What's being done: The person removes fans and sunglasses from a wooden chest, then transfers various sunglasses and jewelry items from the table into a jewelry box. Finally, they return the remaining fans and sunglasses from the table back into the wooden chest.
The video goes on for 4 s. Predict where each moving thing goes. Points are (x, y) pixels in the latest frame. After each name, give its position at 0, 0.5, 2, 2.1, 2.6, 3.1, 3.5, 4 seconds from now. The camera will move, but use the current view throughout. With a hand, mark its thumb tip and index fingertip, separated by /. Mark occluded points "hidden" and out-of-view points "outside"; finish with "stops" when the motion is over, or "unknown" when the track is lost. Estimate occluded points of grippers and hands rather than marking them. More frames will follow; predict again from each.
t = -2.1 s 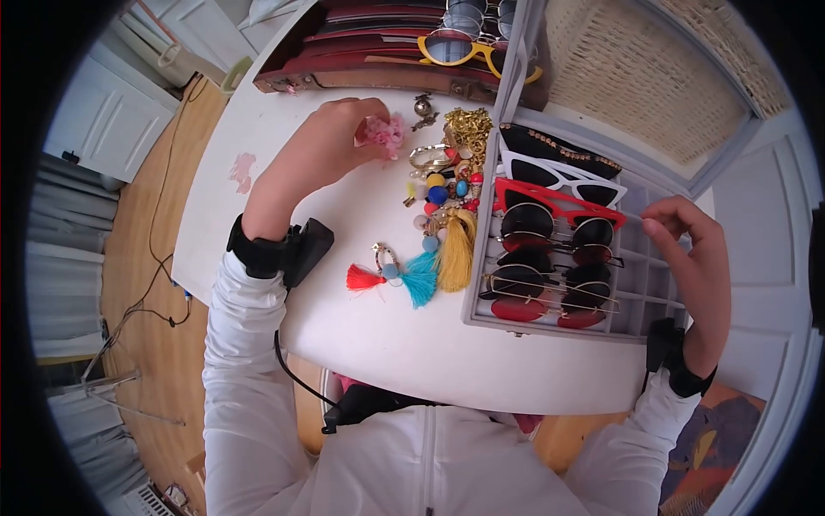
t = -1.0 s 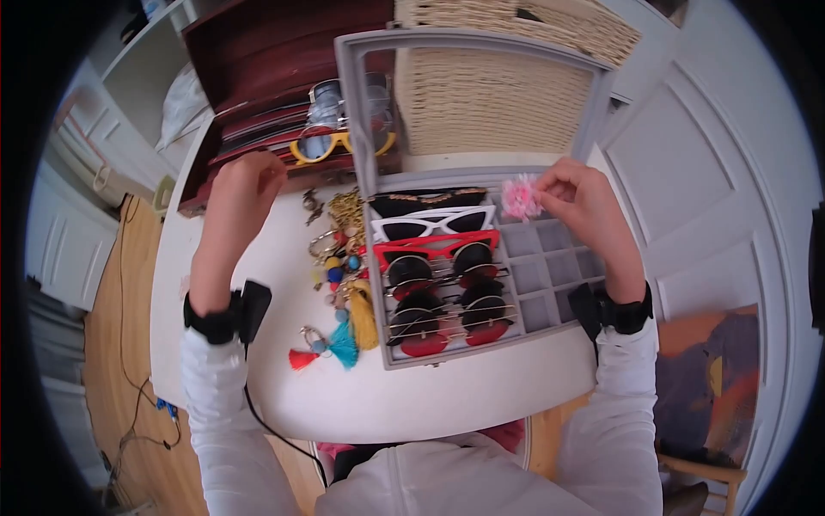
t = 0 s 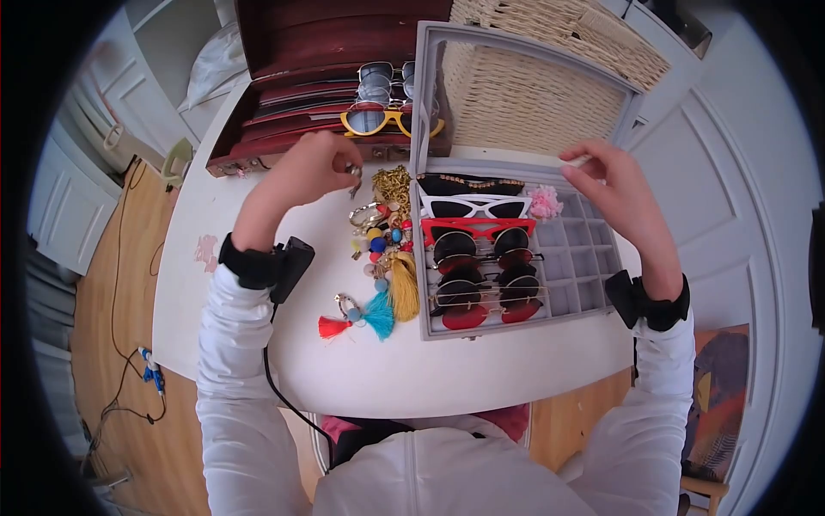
small bronze pendant: (353, 177) (447, 181) hidden hidden (595, 237) stops
gold wristwatch: (369, 214) hidden (403, 163) (425, 197) (589, 279) (557, 295) stops
blue pom-pom earring: (376, 245) (376, 245) (376, 245) (376, 245) (376, 245) (376, 244) (374, 226) (525, 180)
left hand: (349, 185)/(353, 169) (419, 195)/(428, 144) (378, 172)/(377, 166) (396, 191)/(398, 179) (369, 211)/(361, 205) (361, 242)/(362, 231) (369, 240)/(370, 226) (382, 256)/(388, 220)
right hand: (565, 175)/(567, 164) (464, 176)/(450, 175) (441, 165)/(438, 144) (423, 173)/(420, 161) (612, 262)/(616, 263) (564, 297)/(560, 288) (570, 271)/(569, 256) (513, 193)/(518, 193)

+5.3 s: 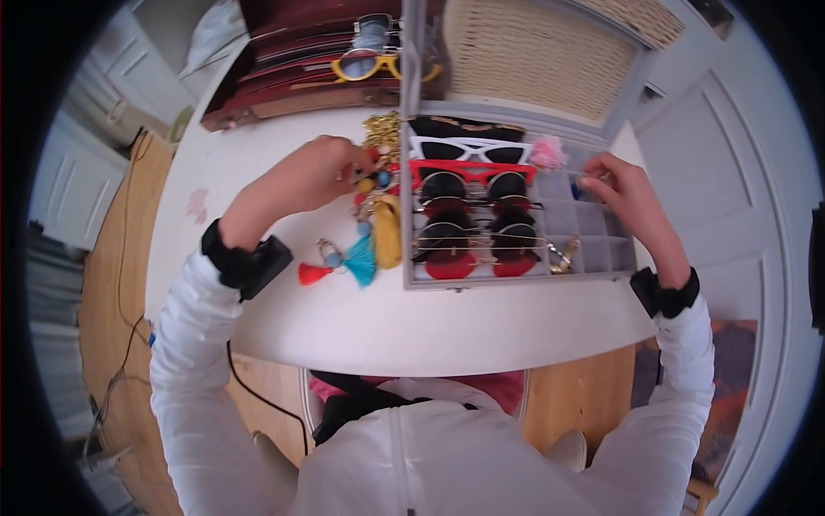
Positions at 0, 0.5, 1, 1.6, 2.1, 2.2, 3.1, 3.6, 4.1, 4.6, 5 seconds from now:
yellow pom-pom earring: hidden (361, 159) (591, 142) (585, 163) (581, 179) stops
red pom-pom earring: hidden (374, 157) (374, 142) (375, 122) (601, 147) (606, 172) (592, 183) (585, 189) stops
teal tassel beaded hoop earring: (363, 230) (363, 230) (363, 230) (363, 230) (363, 230) (362, 228) (494, 209) (573, 147) (579, 158) stops
red and teal tassel hoop earring: (333, 261) (333, 261) (333, 261) (333, 261) (333, 261) (333, 261) (333, 261) (333, 261) (341, 260) (341, 260) (407, 214)
left hand: (343, 186)/(364, 167) (350, 169)/(357, 157) (390, 141)/(387, 117) (387, 133)/(383, 117) (348, 205)/(371, 174) (339, 224)/(369, 191) (469, 187)/(503, 139) (313, 244)/(319, 218) (324, 254)/(331, 247) (323, 262)/(327, 250) (373, 245)/(388, 217)
right hand: (586, 178)/(595, 174) (514, 165)/(512, 133) (585, 156)/(584, 142) (533, 155)/(536, 126) (588, 163)/(583, 158) (599, 179)/(597, 172) (511, 175)/(482, 158) (580, 153)/(584, 145) (586, 128)/(586, 112) (549, 126)/(543, 115) (400, 237)/(390, 238)

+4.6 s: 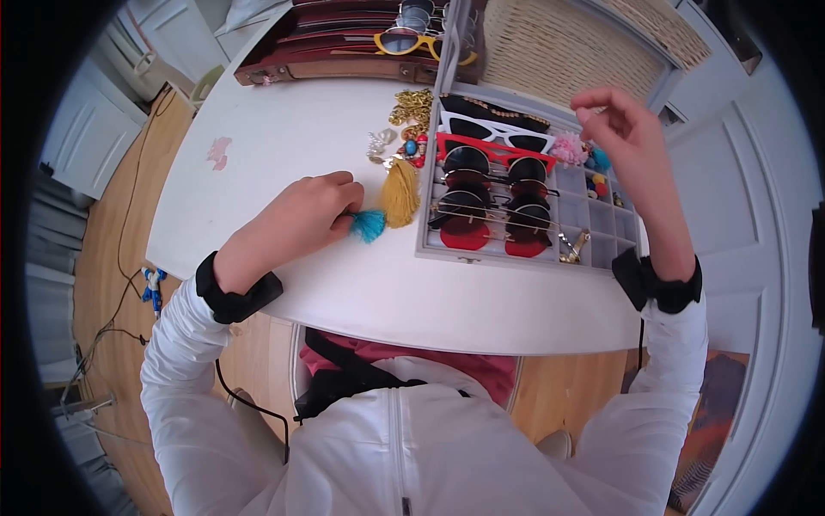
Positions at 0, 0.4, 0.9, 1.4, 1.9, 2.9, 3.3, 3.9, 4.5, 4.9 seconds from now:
red and teal tassel hoop earring: (357, 219) (437, 169) (626, 144) (605, 156) stops
yellow tassel earrings: (400, 193) (400, 193) (400, 193) (400, 193) (419, 157) (513, 16) (517, 50) (624, 161) (617, 171) (615, 170)
white pearl earring: (382, 144) (382, 144) (382, 144) (382, 144) (382, 144) (382, 144) (382, 144) (382, 144) (386, 123) (390, 107)
left hand: (338, 218)/(345, 207) (400, 193)/(421, 165) (368, 56)/(377, 35) (377, 138)/(398, 123) (395, 141)/(406, 130) (489, 17)/(485, 17) (507, 55)/(516, 45) (383, 69)/(390, 59) (380, 140)/(381, 127) (392, 110)/(390, 100)
right hand: (578, 116)/(574, 106) (431, 184)/(417, 190) (617, 144)/(613, 144) (600, 167)/(604, 159) (632, 120)/(629, 98) (610, 160)/(605, 149) (536, 65)/(516, 60) (635, 154)/(634, 146) (626, 169)/(621, 162) (634, 167)/(627, 157)

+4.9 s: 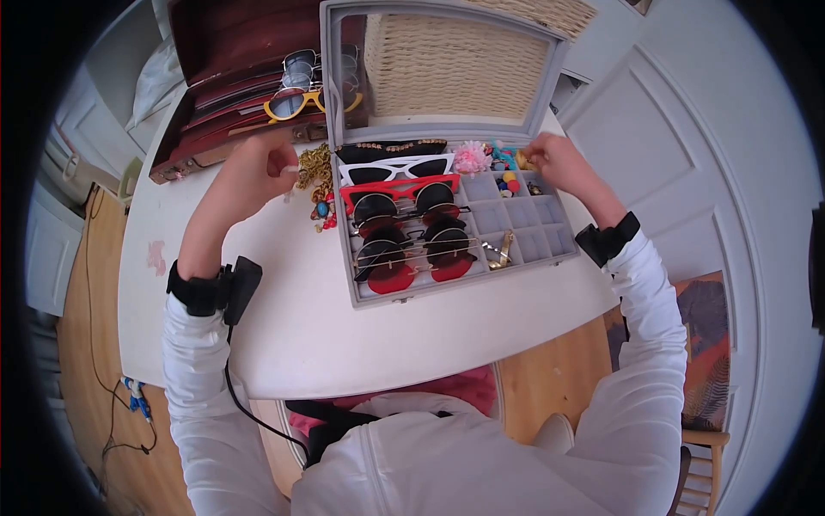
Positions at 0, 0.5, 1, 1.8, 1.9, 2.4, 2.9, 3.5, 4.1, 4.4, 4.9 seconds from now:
white pearl earring: (290, 178) (417, 154) (479, 179) (476, 187) stops
small silver ring: hidden hidden hidden (388, 117) (410, 129) (523, 214) hidden hidden (521, 217) stops
thick gold chain: (314, 163) (314, 163) (314, 163) (314, 164) (314, 164) (314, 165) (300, 159) (283, 82) (602, 165) (596, 212) (567, 233)
left hand: (292, 180)/(288, 171) (392, 147)/(405, 108) (301, 176)/(302, 158) (377, 121)/(372, 124) (396, 135)/(392, 134) (298, 168)/(303, 151) (287, 149)/(287, 142) (242, 53)/(251, 54) (299, 159)/(304, 145) (308, 180)/(316, 164) (310, 180)/(309, 175)
right hand: (541, 151)/(531, 143) (434, 125)/(419, 128) (478, 185)/(477, 174) (372, 143)/(377, 112) (389, 152)/(390, 127) (527, 221)/(522, 211) (508, 195)/(500, 181) (281, 133)/(291, 137) (647, 118)/(630, 143) (653, 165)/(640, 187) (584, 212)/(580, 228)

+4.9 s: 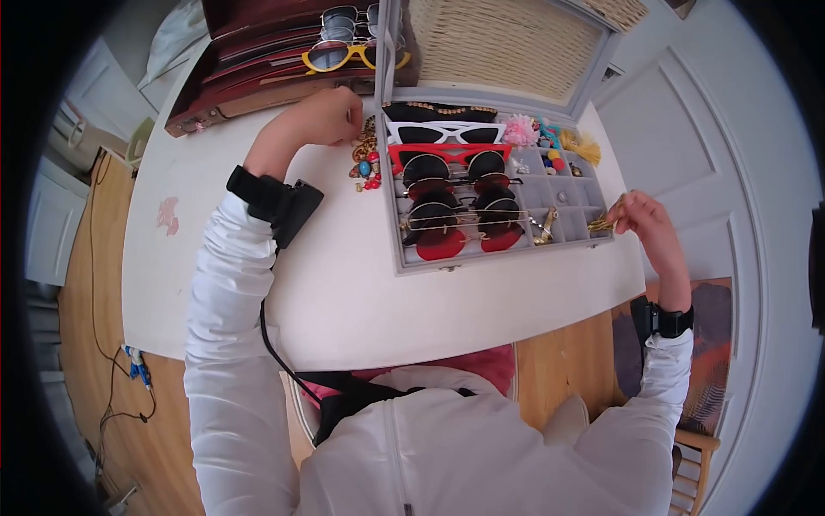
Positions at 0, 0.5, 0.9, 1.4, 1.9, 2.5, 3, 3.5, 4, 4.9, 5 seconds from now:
gold chain with ring pendant: (365, 139) (367, 136) (358, 98) (384, 101) (507, 80) (639, 174) (599, 218) (585, 212) (578, 215) (570, 228) (570, 228)
red bead jewelry: (374, 174) (374, 174) (374, 174) (374, 174) (374, 174) (374, 174) (373, 175) (372, 177) (371, 178) (374, 113) (388, 96)
left hand: (349, 136)/(348, 131) (354, 133)/(351, 124) (330, 42)/(324, 45) outside (357, 9)/(353, 3) (348, 152)/(352, 129) (349, 155)/(354, 150) (360, 154)/(363, 148) (367, 157)/(362, 155) (364, 98)/(357, 97) (379, 86)/(371, 79)
right hand: (626, 199)/(620, 214) (620, 205)/(618, 205) (618, 220)/(611, 212) (499, 146)/(492, 101) (564, 90)/(509, 131) (682, 150)/(660, 155) (636, 187)/(624, 199) (605, 212)/(600, 220) (607, 208)/(600, 213) (576, 204)/(576, 191) (557, 173)/(556, 149)

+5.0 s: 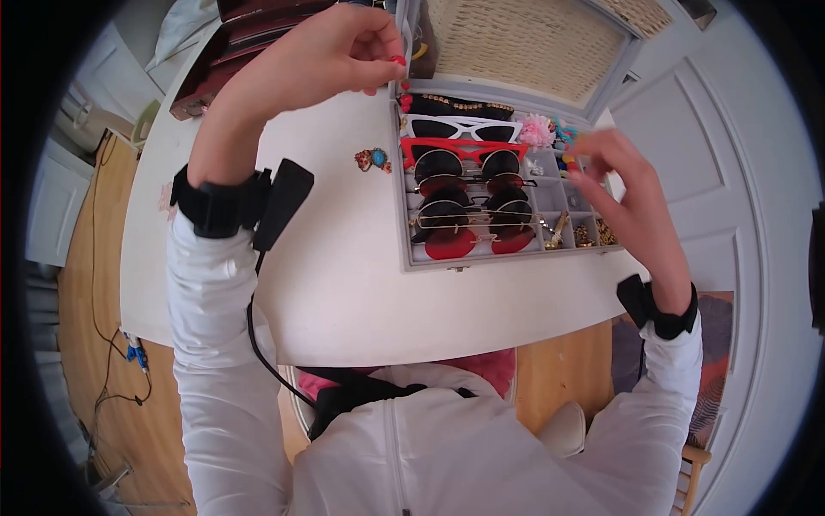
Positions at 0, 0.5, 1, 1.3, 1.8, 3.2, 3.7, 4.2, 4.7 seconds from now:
red bead jewelry: (404, 88) (599, 127) (600, 199) stops
turquoise stone brooch: (376, 157) (376, 157) (376, 161) (369, 147) (557, 125) (546, 197) stops
left hand: (395, 76)/(387, 69) (395, 92)/(401, 58) (359, 168)/(363, 152) (351, 153)/(347, 141) (550, 127)/(556, 103) (411, 87)/(411, 62) (397, 71)/(392, 66) (400, 56)/(382, 68) (416, 49)/(403, 53)
right hand: (576, 180)/(577, 155) (605, 142)/(602, 143) (600, 206)/(603, 193) (602, 178)/(601, 165) (583, 124)/(562, 116) (613, 165)/(611, 155) (595, 144)/(594, 140) (610, 184)/(605, 151) (609, 198)/(608, 169)

